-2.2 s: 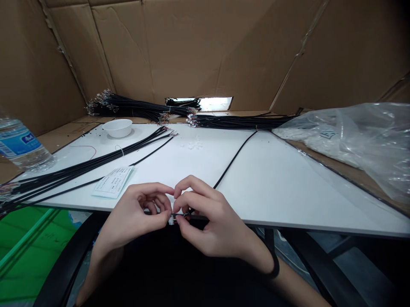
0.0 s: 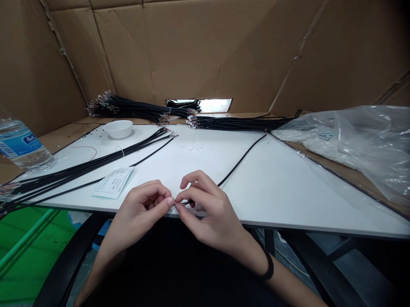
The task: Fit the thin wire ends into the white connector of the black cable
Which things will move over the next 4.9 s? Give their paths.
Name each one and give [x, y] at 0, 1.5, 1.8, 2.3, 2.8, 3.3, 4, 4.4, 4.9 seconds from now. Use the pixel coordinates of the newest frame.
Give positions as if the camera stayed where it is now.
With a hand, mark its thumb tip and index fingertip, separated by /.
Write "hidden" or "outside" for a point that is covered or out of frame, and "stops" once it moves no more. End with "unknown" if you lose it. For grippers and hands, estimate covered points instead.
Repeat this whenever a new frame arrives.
left hand: [173, 195]/[171, 206] [172, 195]/[170, 194] [172, 197]/[170, 195] [170, 191]/[169, 191] [170, 191]/[168, 190] [168, 188]/[167, 187] [169, 189]/[168, 187] [168, 189]/[169, 189] [169, 193]/[172, 188]
right hand: [181, 204]/[176, 206] [174, 207]/[181, 210] [173, 206]/[180, 212] [172, 200]/[177, 201] [182, 195]/[175, 203] [184, 193]/[175, 204] [187, 195]/[175, 205] [185, 193]/[174, 203] [180, 194]/[177, 204]

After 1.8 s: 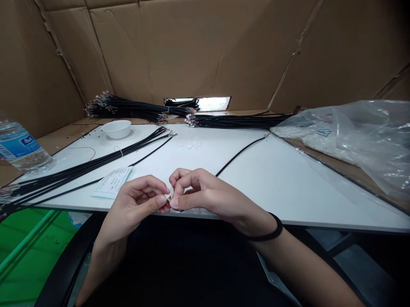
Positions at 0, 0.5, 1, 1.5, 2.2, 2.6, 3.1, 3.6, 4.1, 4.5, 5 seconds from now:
black cable with white connector: [223, 169] [224, 170] [223, 169] [221, 169] [221, 169] [221, 168] [221, 168] [223, 172] [230, 179] stops
left hand: [170, 195]/[169, 194] [168, 190]/[167, 190] [169, 189]/[167, 189] [166, 187]/[165, 186] [167, 188]/[166, 186] [166, 188]/[167, 188] [167, 192]/[170, 187] [166, 191]/[169, 187] [165, 196]/[170, 193] [165, 199]/[166, 195] [166, 197]/[169, 196]
right hand: [171, 205]/[178, 210] [170, 198]/[175, 199] [179, 194]/[173, 202] [182, 191]/[173, 203] [185, 193]/[173, 203] [183, 192]/[172, 202] [178, 192]/[175, 203] [176, 193]/[178, 204] [177, 198]/[177, 208] [175, 203]/[177, 214] [172, 204]/[176, 216]

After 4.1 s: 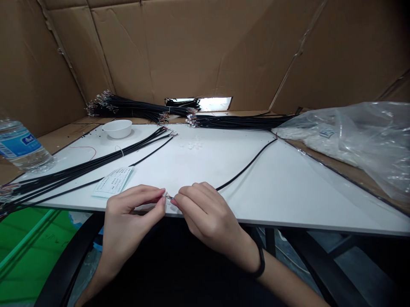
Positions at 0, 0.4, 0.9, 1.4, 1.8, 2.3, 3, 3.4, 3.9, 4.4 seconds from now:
black cable with white connector: [231, 181] [232, 182] [232, 181] [231, 179] [229, 175] [223, 173] [224, 172] [225, 169] [225, 169] [222, 168]
left hand: [166, 197]/[171, 194] [166, 200]/[167, 196] [166, 198]/[170, 197] [163, 199]/[166, 188] [165, 200]/[165, 188] [167, 203]/[169, 187] [170, 201]/[168, 179] [172, 199]/[175, 198] [173, 200]/[173, 197] [173, 198]/[172, 194]
right hand: [178, 199]/[177, 209] [176, 204]/[178, 215] [173, 205]/[177, 217] [177, 200]/[175, 209] [177, 197]/[176, 206] [178, 209]/[181, 224] [179, 201]/[177, 211] [181, 196]/[179, 205] [178, 199]/[179, 206] [176, 201]/[180, 209]

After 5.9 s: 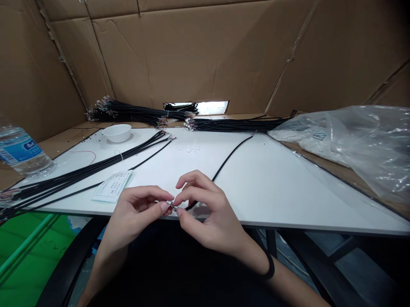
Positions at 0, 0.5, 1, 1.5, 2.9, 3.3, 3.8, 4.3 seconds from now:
left hand: [171, 202]/[175, 200] [172, 200]/[173, 191] [175, 195]/[171, 187] [172, 194]/[170, 187] [173, 192]/[172, 191] [169, 190]/[169, 193] [165, 186]/[165, 188] [166, 186]/[165, 188]
right hand: [180, 208]/[173, 209] [178, 199]/[178, 207] [181, 192]/[179, 197] [179, 191]/[185, 183] [179, 201]/[187, 173] [173, 201]/[176, 197] [179, 196]/[170, 201] [178, 198]/[169, 202]

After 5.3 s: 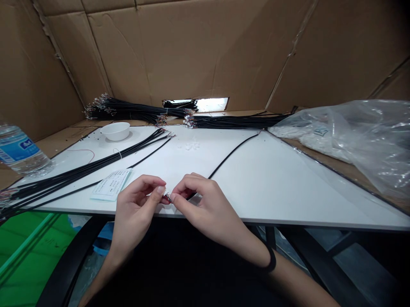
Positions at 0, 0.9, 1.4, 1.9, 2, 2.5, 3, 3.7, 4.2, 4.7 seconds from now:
black cable with white connector: [217, 169] [218, 168] [219, 166] [220, 170] [220, 170] [220, 171] [220, 171] [220, 171] [222, 175] [222, 174]
left hand: [165, 185]/[165, 186] [165, 188]/[167, 189] [163, 187]/[163, 185] [163, 194]/[164, 193] [163, 195]/[164, 195] [161, 196]/[160, 196] [161, 195]/[160, 195] [162, 195]/[162, 183] [162, 203]/[164, 189] [163, 208]/[167, 191]
right hand: [175, 194]/[173, 205] [169, 198]/[169, 205] [177, 197]/[174, 202] [178, 198]/[175, 207] [178, 199]/[176, 207] [177, 199]/[176, 208] [177, 199]/[175, 208] [175, 202]/[172, 208] [174, 209]/[170, 215] [178, 206]/[173, 214]

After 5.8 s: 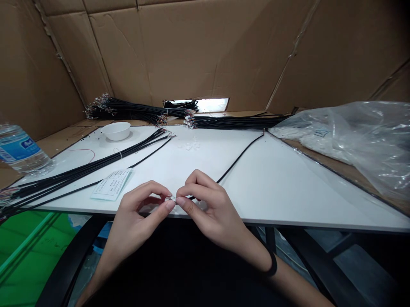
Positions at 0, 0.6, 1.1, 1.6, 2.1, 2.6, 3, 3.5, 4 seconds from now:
left hand: [172, 199]/[173, 202] [173, 199]/[171, 192] [171, 200]/[170, 192] [171, 200]/[171, 193] [173, 200]/[174, 194] [171, 203]/[176, 200] [173, 206]/[179, 202] [167, 203]/[172, 204] [165, 198]/[169, 197]
right hand: [179, 196]/[175, 204] [172, 204]/[181, 212] [181, 207]/[180, 215] [181, 206]/[181, 214] [182, 206]/[180, 216] [182, 205]/[179, 215] [181, 206]/[178, 218] [179, 206]/[174, 214] [181, 205]/[173, 207]

